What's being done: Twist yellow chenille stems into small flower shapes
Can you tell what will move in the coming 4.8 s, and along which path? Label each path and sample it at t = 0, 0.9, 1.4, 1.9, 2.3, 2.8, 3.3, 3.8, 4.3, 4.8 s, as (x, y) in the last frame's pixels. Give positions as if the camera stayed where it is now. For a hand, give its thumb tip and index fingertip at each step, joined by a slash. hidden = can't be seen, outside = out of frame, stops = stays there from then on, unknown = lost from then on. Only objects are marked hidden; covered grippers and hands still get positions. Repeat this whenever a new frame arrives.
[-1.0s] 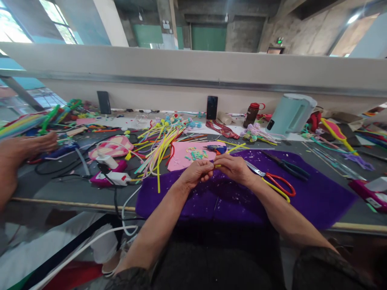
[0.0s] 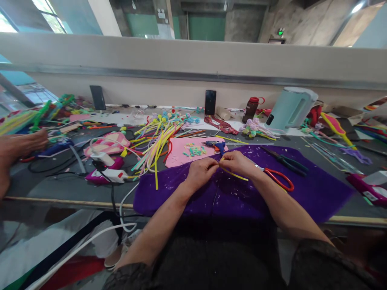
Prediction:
yellow chenille stem: (232, 172) (228, 154) (225, 143) (222, 143) (210, 146) (219, 145) (230, 151) (231, 153) (231, 155) (229, 149)
left hand: (218, 167)/(219, 167) (214, 163)/(212, 166) (215, 163)/(216, 165) (216, 164)/(217, 168) (216, 167)/(215, 169) (213, 165)/(211, 170) (215, 166)/(213, 169) (215, 164)/(216, 164) (210, 163)/(210, 166) (213, 166)/(212, 170)
right hand: (222, 164)/(224, 169) (218, 163)/(214, 163) (216, 159)/(221, 165) (219, 159)/(221, 162) (216, 161)/(215, 161) (219, 167)/(213, 163) (218, 165)/(215, 165) (220, 159)/(218, 162) (216, 165)/(212, 157) (217, 165)/(215, 166)

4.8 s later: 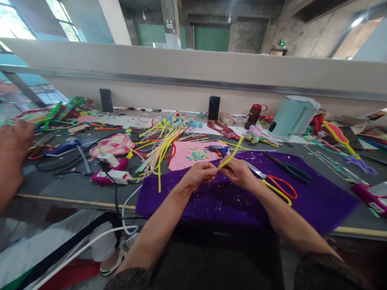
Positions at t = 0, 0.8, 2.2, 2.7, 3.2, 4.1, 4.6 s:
yellow chenille stem: (233, 154) (230, 151) hidden (232, 153) (239, 161) (239, 153) (230, 154)
left hand: (218, 170)/(216, 174) (217, 168)/(217, 169) (219, 170)/(220, 171) (214, 163)/(213, 165) (217, 169)/(215, 173) (218, 168)/(218, 169) (217, 167)/(215, 171)

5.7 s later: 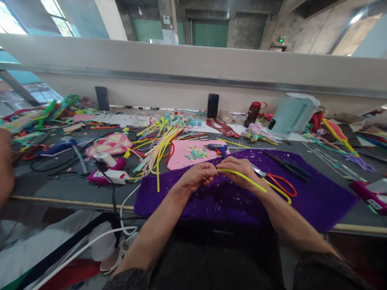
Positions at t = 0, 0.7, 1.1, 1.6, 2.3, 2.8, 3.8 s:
yellow chenille stem: (242, 176) (239, 154) (236, 153) (229, 151) (225, 153) (230, 157) (228, 153)
left hand: (217, 172)/(215, 175) (218, 169)/(219, 169) (217, 166)/(215, 168) (219, 169)/(219, 174) (219, 169)/(219, 171) (219, 169)/(218, 172) (219, 172)/(215, 174)
right hand: (223, 173)/(217, 170) (223, 167)/(225, 171) (221, 166)/(219, 162) (226, 158)/(224, 161) (223, 161)/(222, 164) (220, 166)/(219, 167) (219, 168)/(219, 169)

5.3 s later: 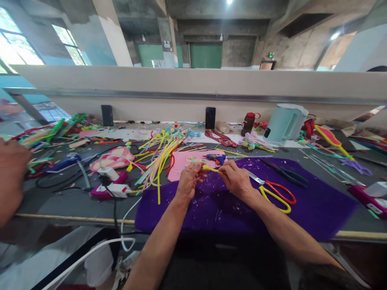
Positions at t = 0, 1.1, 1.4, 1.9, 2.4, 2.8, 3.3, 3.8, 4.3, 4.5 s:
yellow chenille stem: (218, 171) (214, 180) (220, 183) (209, 201) (216, 199) (220, 196) (222, 189) (224, 173) (226, 179) (225, 179)
left hand: (201, 164)/(204, 165) (207, 169)/(205, 171) (206, 167)/(210, 169) (218, 179)/(219, 184) (223, 183)/(222, 187) (224, 183)/(222, 188) (221, 176)/(220, 179) (223, 162)/(222, 162) (214, 160)/(214, 161) (215, 162)/(214, 162)
right hand: (221, 173)/(220, 171) (216, 180)/(215, 180) (217, 178)/(217, 181) (220, 172)/(219, 176) (222, 169)/(224, 174) (221, 171)/(220, 174) (222, 168)/(221, 171) (223, 165)/(223, 169) (219, 171)/(222, 176) (219, 173)/(222, 178)

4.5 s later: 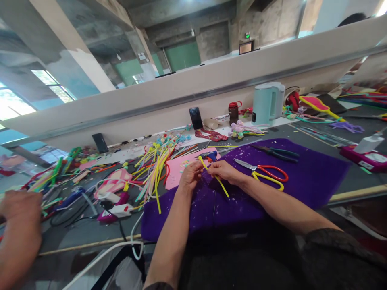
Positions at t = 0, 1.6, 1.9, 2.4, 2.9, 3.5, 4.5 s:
yellow chenille stem: (215, 176) (220, 149) stops
yellow chenille stem: (156, 187) (156, 187) (156, 187) (154, 193) (159, 188) (206, 168) (193, 165)
left hand: (202, 162)/(202, 162) (210, 164)/(211, 164) (220, 178)/(225, 176) unknown

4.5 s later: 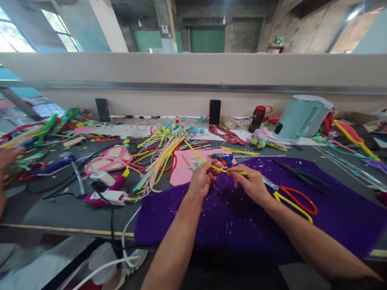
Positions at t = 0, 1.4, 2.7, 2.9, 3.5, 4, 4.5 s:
yellow chenille stem: (213, 166) (213, 176) (202, 175) stops
bunch of multicolored chenille stems: (163, 156) (163, 156) (157, 156) (157, 159) (158, 166) (161, 166) (161, 160)
left hand: (212, 161)/(216, 161) (205, 161)/(212, 163) (191, 163)/(199, 164) (192, 163)/(200, 164) (189, 163)/(198, 166) (191, 164)/(201, 165) (191, 163)/(202, 166)
right hand: (235, 174)/(228, 171) (230, 182)/(229, 191) (170, 124)/(173, 125) unknown

